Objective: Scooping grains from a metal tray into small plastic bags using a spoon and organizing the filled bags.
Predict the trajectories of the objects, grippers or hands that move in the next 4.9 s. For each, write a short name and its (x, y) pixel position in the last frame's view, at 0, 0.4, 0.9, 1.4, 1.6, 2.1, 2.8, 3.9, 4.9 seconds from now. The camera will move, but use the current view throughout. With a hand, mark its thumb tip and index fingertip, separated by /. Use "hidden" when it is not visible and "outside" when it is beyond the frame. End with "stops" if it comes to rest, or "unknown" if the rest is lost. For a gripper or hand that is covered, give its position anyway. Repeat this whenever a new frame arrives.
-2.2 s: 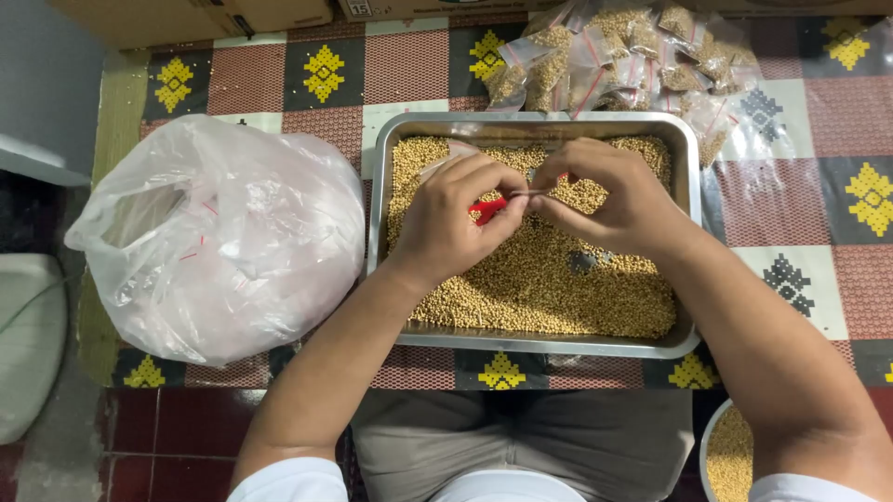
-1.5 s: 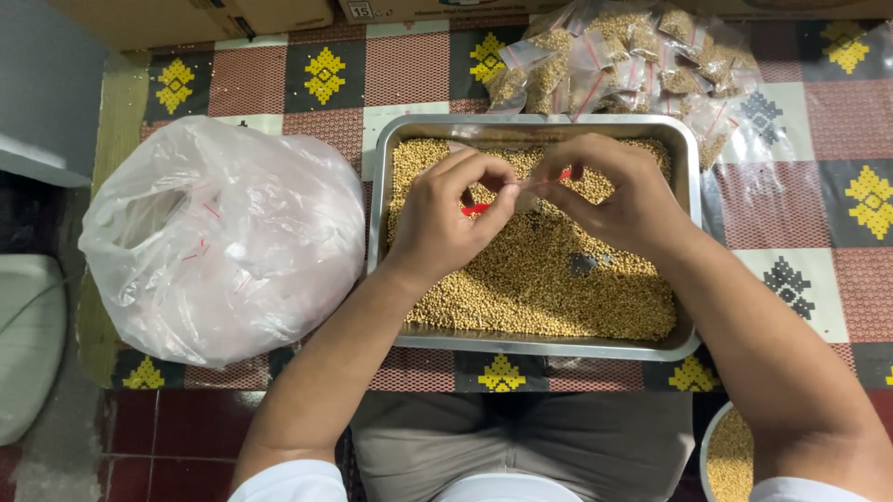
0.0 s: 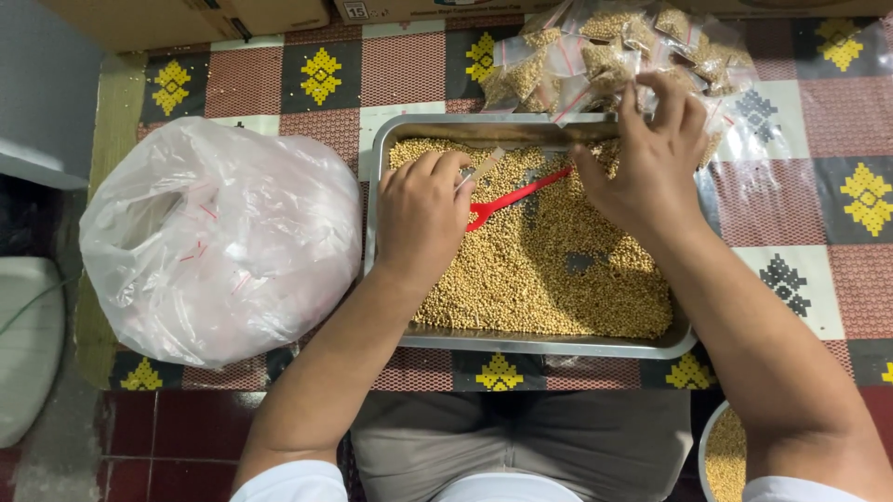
small clear zip bag: (481, 167) (486, 164) (516, 194) (503, 184) (507, 194) (505, 194) (510, 195) stops
left hand: (472, 187)/(466, 165) (480, 183)/(474, 167) (508, 197)/(501, 183) (490, 191)/(476, 146) (531, 194)/(522, 159) (527, 200)/(512, 179) (527, 209)/(509, 202) (516, 202)/(503, 194) (519, 202)/(501, 196)
right hand: (583, 162)/(628, 97) (594, 151)/(628, 112) (542, 179)/(528, 157) (558, 162)/(550, 142) (553, 178)/(549, 150) (541, 197)/(538, 164) (532, 203)/(536, 185) (533, 213)/(532, 194) (536, 212)/(533, 192)

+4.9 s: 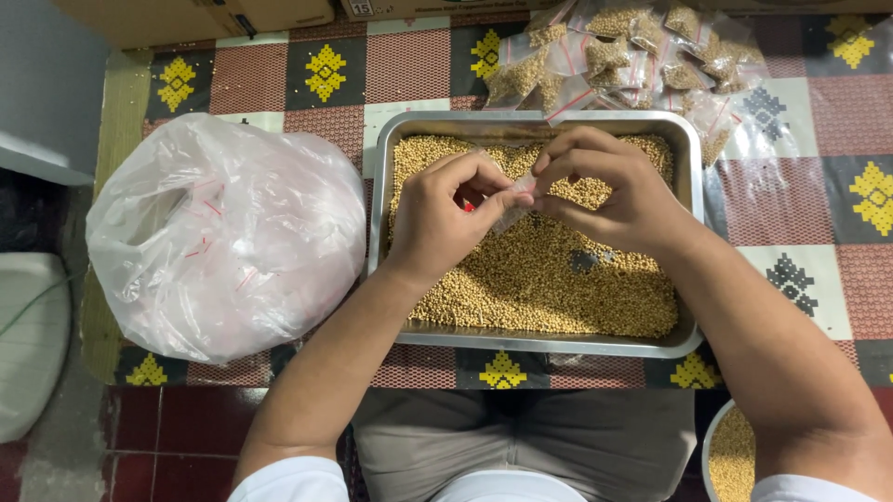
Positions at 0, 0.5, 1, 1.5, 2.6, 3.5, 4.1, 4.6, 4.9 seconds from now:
red plastic spoon: (519, 192) (519, 192) (519, 192) (519, 192) (519, 192) (533, 200) (564, 154) (624, 129) (616, 135)
small clear zip bag: (516, 198) (510, 192) (496, 182) (496, 181) (495, 188) (479, 161) (477, 156) (481, 160) (485, 160)
left hand: (525, 200)/(506, 194) (529, 193)/(525, 166) (511, 194)/(515, 153) (506, 197)/(509, 149) (511, 198)/(515, 169) (506, 171)/(489, 147) (501, 163)/(481, 134) (510, 173)/(488, 141) (514, 176)/(493, 143)
right hand: (542, 210)/(539, 190) (542, 206)/(530, 187) (536, 213)/(514, 178) (534, 218)/(511, 177) (535, 219)/(512, 189) (556, 202)/(545, 184) (583, 139)/(582, 132) (636, 100)/(629, 106) (624, 109)/(620, 111)

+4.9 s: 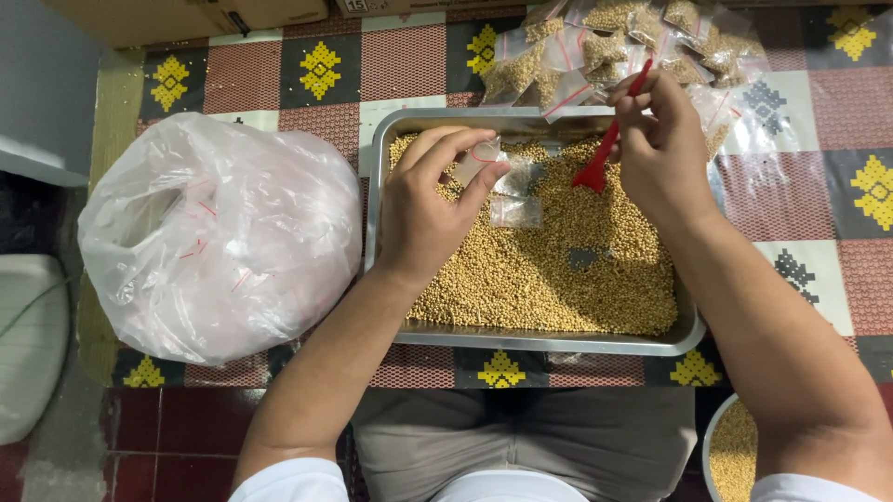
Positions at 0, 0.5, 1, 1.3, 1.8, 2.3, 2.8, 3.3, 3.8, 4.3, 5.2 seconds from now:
red plastic spoon: (613, 131) (550, 205) (549, 205) (583, 136) (585, 127) (621, 118) (559, 186) (608, 111) (610, 115) (520, 224) (520, 224)
small clear zip bag: (480, 158) (480, 160) (484, 163) (486, 169) (489, 176) (491, 173) (491, 170) (492, 172) (484, 161) (482, 150) (504, 177)
left hand: (509, 173)/(488, 140) (510, 175)/(491, 140) (510, 173)/(489, 143) (513, 186)/(495, 150) (513, 198)/(499, 152) (513, 192)/(499, 153) (514, 190)/(499, 152) (512, 191)/(500, 150) (500, 174)/(494, 142) (479, 153)/(483, 99) (512, 189)/(514, 178)
right hand: (621, 104)/(617, 106) (548, 193)/(549, 196) (556, 170)/(554, 182) (615, 96)/(605, 106) (616, 107)/(617, 101) (661, 94)/(653, 100) (562, 160)/(561, 167) (642, 75)/(638, 85) (637, 85)/(640, 93) (531, 203)/(541, 195) (540, 191)/(538, 173)

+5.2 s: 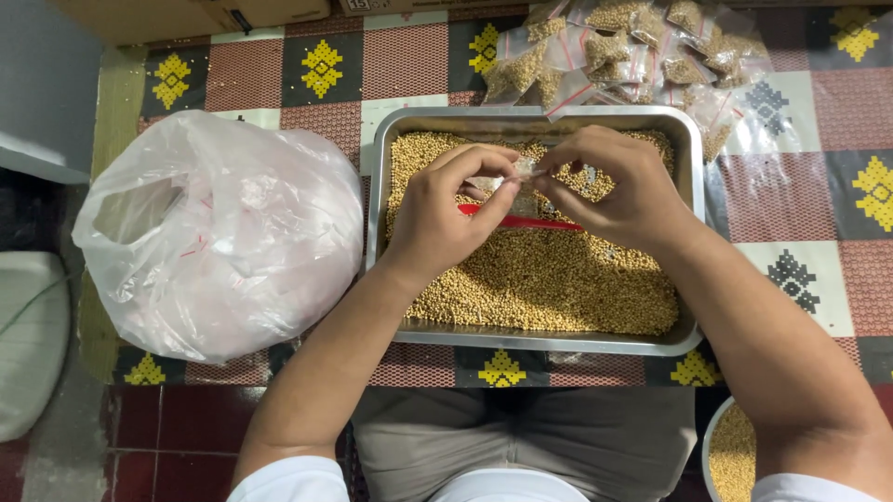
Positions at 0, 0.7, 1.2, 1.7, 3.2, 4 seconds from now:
small clear zip bag: (505, 176) (514, 184) (514, 192) (515, 191) (433, 190) (191, 218)
left hand: (513, 188)/(515, 177) (516, 196)/(518, 187) (516, 201)/(513, 192) (517, 198)/(514, 192) (411, 188)/(410, 177) (163, 229)/(158, 223)
right hand: (541, 189)/(539, 171) (539, 195)/(537, 180) (535, 203)/(535, 187) (536, 201)/(537, 185) (554, 173)/(551, 147) (549, 170)/(544, 141)

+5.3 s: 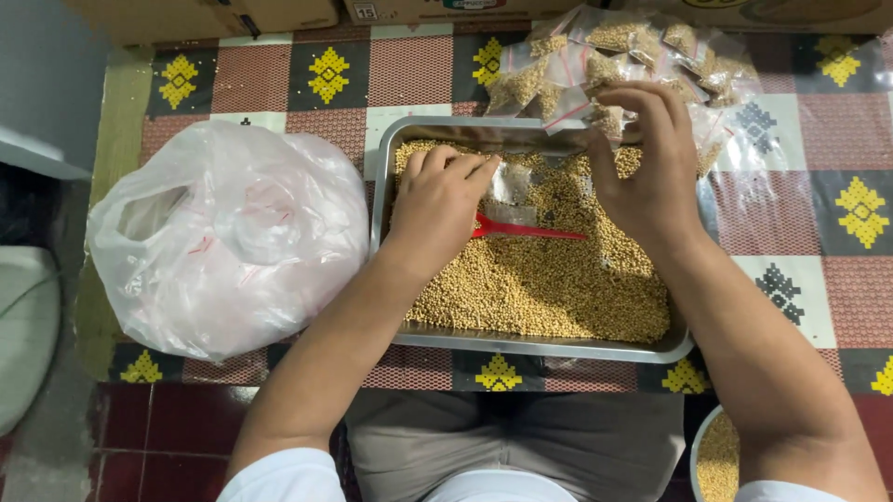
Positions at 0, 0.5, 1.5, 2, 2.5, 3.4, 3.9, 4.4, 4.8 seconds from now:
small clear zip bag: (508, 181) (502, 189) (522, 193) (525, 195) (515, 198) (513, 187) (507, 178) (494, 171) (481, 158)
tiny clear zip bag: (513, 215) (513, 215) (513, 215) (513, 215) (513, 215) (513, 215) (513, 215) (513, 215) (521, 234)
left hand: (465, 189)/(495, 155) (478, 185)/(484, 176) (514, 187)/(518, 176) (514, 183)/(519, 171) (516, 192)/(507, 158) (502, 182)/(520, 170) (516, 202)/(524, 146) (513, 190)/(512, 154) (512, 170)/(488, 133)
right hand: (595, 136)/(605, 101) (567, 154)/(568, 139) (536, 205)/(540, 175) (547, 196)/(551, 179) (540, 206)/(540, 182) (541, 214)/(529, 193) (543, 224)/(508, 187) (548, 199)/(524, 169) (535, 242)/(533, 224)

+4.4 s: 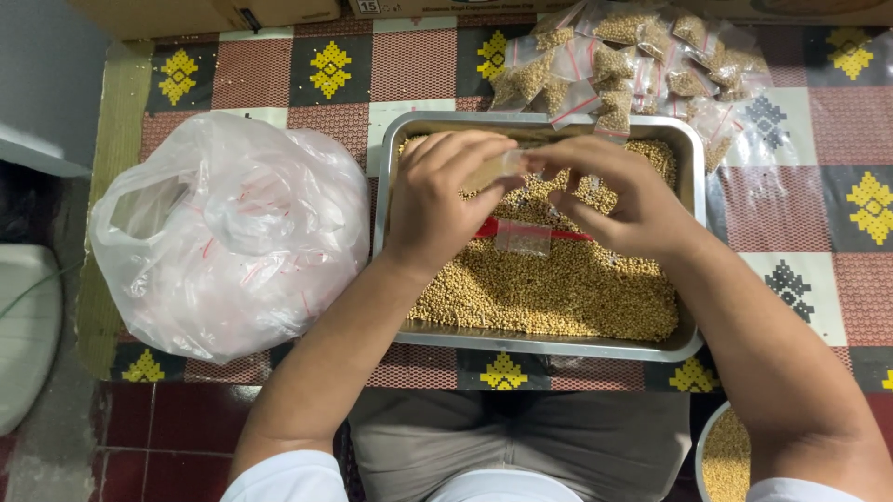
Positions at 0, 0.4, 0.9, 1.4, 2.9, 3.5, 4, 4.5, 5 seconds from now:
red plastic spoon: (532, 231) (532, 231) (532, 231) (528, 203) (551, 217) (574, 178) (608, 131) (606, 141) (541, 213)
small clear zip bag: (497, 167) (483, 154) (465, 141) (462, 139) (475, 146) (490, 162) (494, 179) (496, 178) (482, 157)
tiny clear zip bag: (523, 237) (526, 233) (544, 172) stops
left hand: (515, 187)/(515, 150) (515, 167)/(490, 129) (503, 151)/(472, 114) (497, 144)/(464, 107) (508, 156)/(478, 117) (519, 178)/(500, 138) (521, 200)/(510, 155) (526, 197)/(509, 158) (508, 172)/(483, 141)
right hand: (553, 196)/(527, 165) (539, 239)/(537, 221) (540, 215)/(548, 201) (546, 212)/(545, 196) (557, 186)/(552, 214) (601, 132)/(587, 160) (652, 96)/(625, 118) (652, 125)/(635, 125) (552, 192)/(550, 204)

